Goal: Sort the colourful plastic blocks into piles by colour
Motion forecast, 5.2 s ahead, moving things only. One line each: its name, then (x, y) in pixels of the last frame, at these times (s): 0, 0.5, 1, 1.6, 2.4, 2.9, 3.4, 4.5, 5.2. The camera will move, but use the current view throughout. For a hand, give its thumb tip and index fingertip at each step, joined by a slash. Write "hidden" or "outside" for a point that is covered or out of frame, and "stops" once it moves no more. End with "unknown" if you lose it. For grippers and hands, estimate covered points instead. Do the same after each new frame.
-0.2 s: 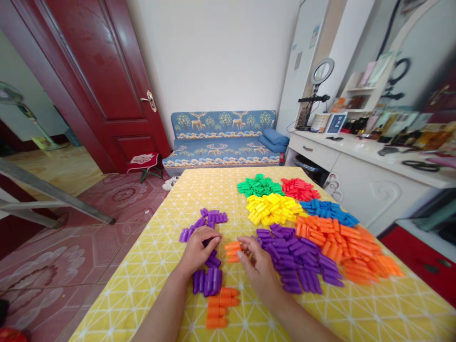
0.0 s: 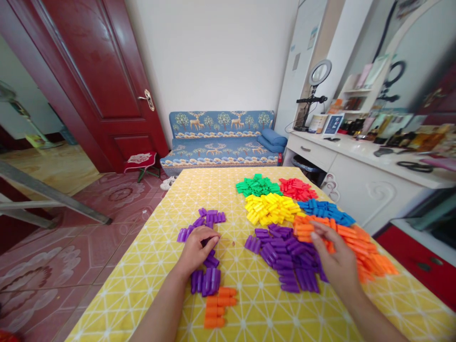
orange plastic block: (304, 229) (364, 244) (367, 246) hidden hidden hidden hidden hidden hidden
purple plastic block: hidden hidden hidden hidden (229, 244) (216, 236) (272, 224) hidden hidden
left hand: (218, 237)/(221, 238) (218, 238)/(221, 238) (218, 237)/(221, 238) (217, 235)/(221, 237) (225, 250)/(225, 240) (212, 234)/(214, 232) (268, 223)/(265, 220) (224, 224)/(225, 224) (204, 231)/(204, 226)
right hand: (314, 235)/(312, 225) (355, 232)/(353, 226) (357, 234)/(353, 229) (210, 322)/(202, 279) (227, 247)/(228, 234) (214, 270)/(218, 235) (197, 285)/(188, 267) unknown

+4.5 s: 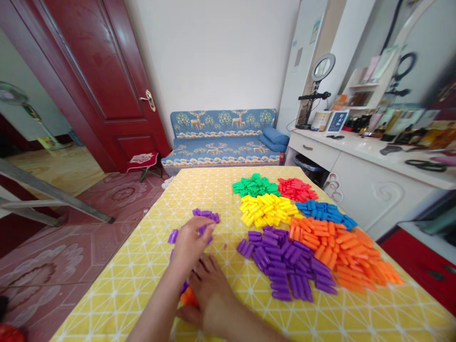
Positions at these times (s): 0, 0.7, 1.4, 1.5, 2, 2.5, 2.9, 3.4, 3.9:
purple plastic block: hidden hidden (214, 248) (214, 248) (210, 256) (284, 231) (283, 237) hidden hidden
purple plastic block: hidden hidden hidden hidden hidden hidden hidden (206, 249) (265, 237)
left hand: (214, 226)/(216, 226) (196, 233)/(196, 228) (208, 244)/(210, 242) (211, 247)/(210, 245) (208, 243)/(208, 242) (211, 243)/(210, 240) (209, 240)/(212, 238) (207, 238)/(206, 251) (207, 238)/(208, 249)

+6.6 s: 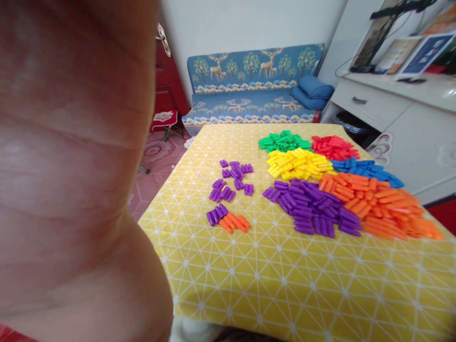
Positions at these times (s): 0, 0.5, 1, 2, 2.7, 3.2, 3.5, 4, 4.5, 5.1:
large orange plastic block: (229, 223) (229, 223) (229, 223) (229, 223) (229, 223) (241, 225) (246, 212) (241, 217) (359, 177) (335, 181)
small orange plastic block: (242, 223) (242, 223) (242, 223) (242, 223) (239, 221) (252, 230) (265, 213) (263, 217) (260, 220) (260, 220)

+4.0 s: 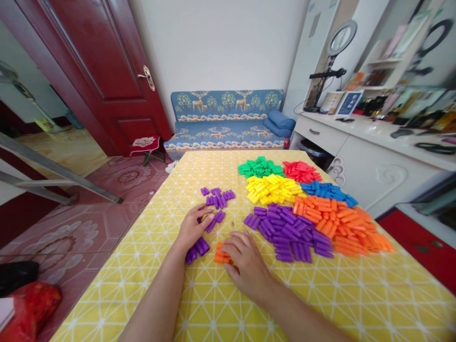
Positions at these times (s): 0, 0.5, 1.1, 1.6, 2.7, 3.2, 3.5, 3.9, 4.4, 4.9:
large orange plastic block: (222, 254) (321, 204) (303, 209) hidden hidden hidden hidden hidden hidden hidden
small orange plastic block: (246, 249) (244, 254) (244, 254) (242, 251) (337, 212) hidden hidden hidden hidden hidden
bunch of purple plastic blocks: (220, 199) (220, 199) (220, 199) (220, 199) (220, 199) (220, 199) (223, 197) (222, 217) (218, 226) (213, 230)
purple plastic block: hidden hidden hidden hidden hidden hidden hidden (232, 216) (232, 216) (224, 229)
left hand: (213, 215)/(214, 210) (213, 215)/(214, 211) (213, 215)/(214, 211) (213, 215)/(214, 210) (213, 216)/(214, 212) (215, 206)/(212, 194) (234, 206)/(228, 189) (220, 217)/(227, 214) (221, 224)/(225, 217) (218, 243)/(220, 215)
right hand: (228, 261)/(219, 253) (316, 206)/(323, 199) (298, 214)/(298, 209) (244, 260)/(233, 248) (328, 205)/(331, 196) (219, 268)/(216, 270) (220, 264)/(218, 266) (233, 248)/(224, 239) (234, 241)/(227, 225) (229, 231)/(225, 225)

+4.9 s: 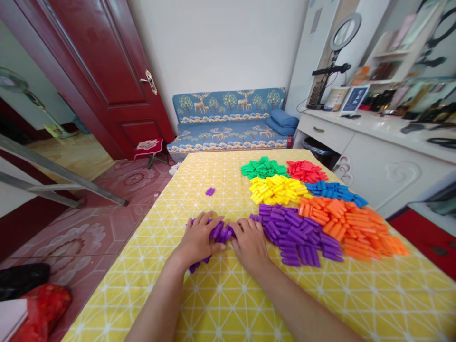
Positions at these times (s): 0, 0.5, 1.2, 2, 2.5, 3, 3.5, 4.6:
bunch of purple plastic blocks: (217, 233) (216, 216) (219, 217) (216, 221) (217, 222) (217, 220) (216, 221) hidden
purple plastic block: (228, 232) (300, 202) (294, 211) hidden hidden hidden hidden hidden
purple plastic block: hidden hidden hidden (225, 219) (251, 211) (284, 212) hidden hidden
left hand: (222, 246)/(224, 218) (218, 220)/(216, 206) (217, 223)/(222, 208) (220, 227)/(224, 212) (224, 225)/(226, 214) (223, 223)/(224, 211) (221, 225)/(225, 213) (214, 227)/(221, 201)
right hand: (233, 234)/(230, 228) (303, 202)/(304, 198) (287, 208)/(288, 203) (226, 227)/(222, 212) (253, 216)/(249, 205) (281, 212)/(285, 206) (231, 227)/(221, 208) (220, 228)/(213, 217)

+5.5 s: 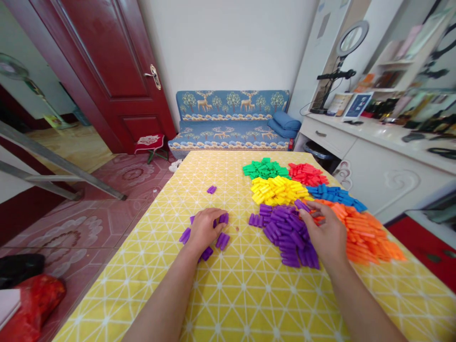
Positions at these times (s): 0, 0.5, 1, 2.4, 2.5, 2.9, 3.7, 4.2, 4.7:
purple plastic block: (302, 206) (309, 220) hidden hidden hidden hidden hidden hidden hidden
yellow plastic block: hidden hidden (199, 230) (215, 219) (220, 216) (225, 210) (293, 187) hidden hidden
purple plastic block: hidden hidden hidden (207, 208) (211, 207) (201, 202) (210, 211) (215, 207) (232, 226)
left hand: (224, 224)/(228, 214) (227, 223)/(230, 216) (180, 196)/(187, 196) (208, 208)/(210, 205) (213, 212)/(215, 208) (205, 205)/(204, 204) (213, 214)/(212, 208) (216, 212)/(216, 205) (236, 229)/(234, 210)
right hand: (303, 208)/(308, 202) (300, 216)/(302, 213) (235, 255)/(232, 236) (215, 220)/(213, 218) (220, 218)/(218, 215) (227, 213)/(226, 210) (297, 189)/(295, 188) (262, 205)/(256, 199) (234, 234)/(230, 224)

